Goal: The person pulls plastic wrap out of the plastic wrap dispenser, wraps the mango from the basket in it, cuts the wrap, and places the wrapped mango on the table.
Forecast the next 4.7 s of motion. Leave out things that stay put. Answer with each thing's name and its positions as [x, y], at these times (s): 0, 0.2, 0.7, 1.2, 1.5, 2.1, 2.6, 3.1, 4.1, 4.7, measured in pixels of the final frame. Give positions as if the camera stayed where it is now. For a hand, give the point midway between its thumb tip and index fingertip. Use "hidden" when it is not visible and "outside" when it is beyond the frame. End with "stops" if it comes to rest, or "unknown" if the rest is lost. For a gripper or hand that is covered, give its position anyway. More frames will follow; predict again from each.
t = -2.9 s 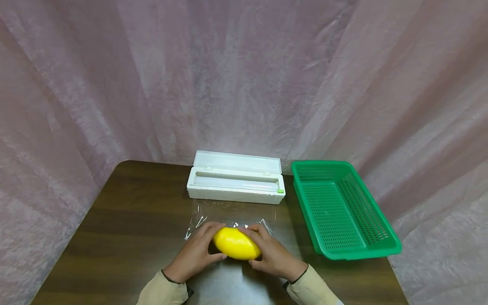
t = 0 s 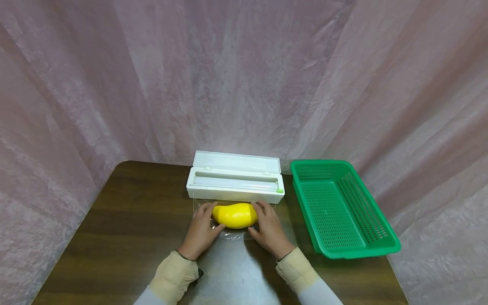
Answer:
clear plastic wrap sheet: [230, 230] [230, 230] [231, 231] [232, 229] [232, 228] [231, 229] [234, 229] [235, 228] [236, 225] [236, 219]
left hand: [219, 213] [224, 220] [220, 238] [220, 239] [221, 239] [212, 239] [195, 236] [193, 235] [194, 229] [193, 222]
right hand: [247, 215] [242, 221] [244, 239] [246, 237] [246, 234] [256, 237] [270, 236] [273, 235] [274, 229] [275, 223]

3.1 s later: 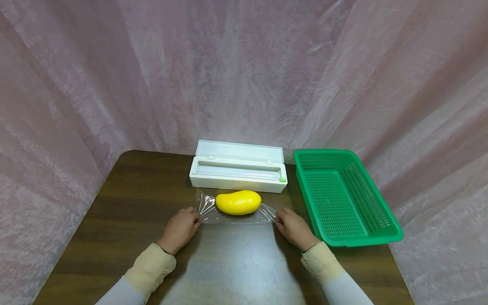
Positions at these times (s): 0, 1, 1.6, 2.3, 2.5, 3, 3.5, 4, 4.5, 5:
clear plastic wrap sheet: [236, 216] [238, 212] [238, 207] [238, 206] [238, 205] [238, 202] [238, 199] stops
left hand: [197, 223] [198, 217] [197, 210] [199, 204] [199, 203] [200, 198] [201, 193] stops
right hand: [275, 223] [276, 218] [277, 212] [276, 207] [274, 205] [273, 200] [268, 197] stops

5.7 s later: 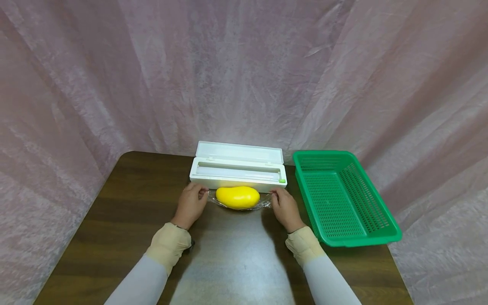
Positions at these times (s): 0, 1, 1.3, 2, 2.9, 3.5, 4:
left hand: [207, 192] [233, 200] [234, 201] [235, 204] [237, 200] [236, 198] [237, 195]
right hand: [268, 192] [242, 198] [243, 199] [242, 199] [243, 196] [244, 190] [236, 201]

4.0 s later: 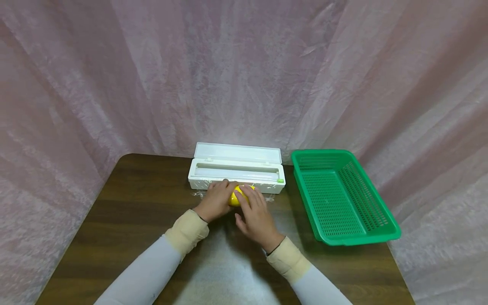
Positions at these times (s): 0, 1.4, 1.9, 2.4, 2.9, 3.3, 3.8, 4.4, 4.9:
yellow mango: [239, 196] [238, 191] [239, 189] [240, 188] [240, 186] [240, 184] stops
clear plastic wrap sheet: [238, 191] [238, 188] [238, 187] [240, 186] [240, 184] stops
left hand: [235, 195] [233, 194] [234, 182] [235, 189] [236, 186] [232, 183] stops
right hand: [234, 202] [239, 191] [238, 190] [240, 188] [239, 184] [241, 182] [241, 181] [246, 182] [247, 181]

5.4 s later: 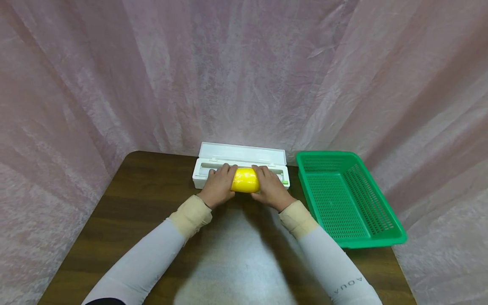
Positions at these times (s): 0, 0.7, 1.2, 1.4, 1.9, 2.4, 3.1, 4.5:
yellow mango: [245, 180] [245, 176] [246, 171] [246, 168] [247, 164] [247, 161] [248, 156] [249, 145]
clear plastic wrap sheet: [245, 180] [245, 177] [246, 173] [246, 172] [246, 172] [246, 172] [246, 170] [246, 165]
left hand: [233, 180] [232, 175] [232, 169] [231, 169] [231, 163] [231, 160] [232, 156] [231, 146]
right hand: [250, 179] [250, 176] [251, 173] [251, 171] [251, 166] [251, 162] [252, 158] [254, 148]

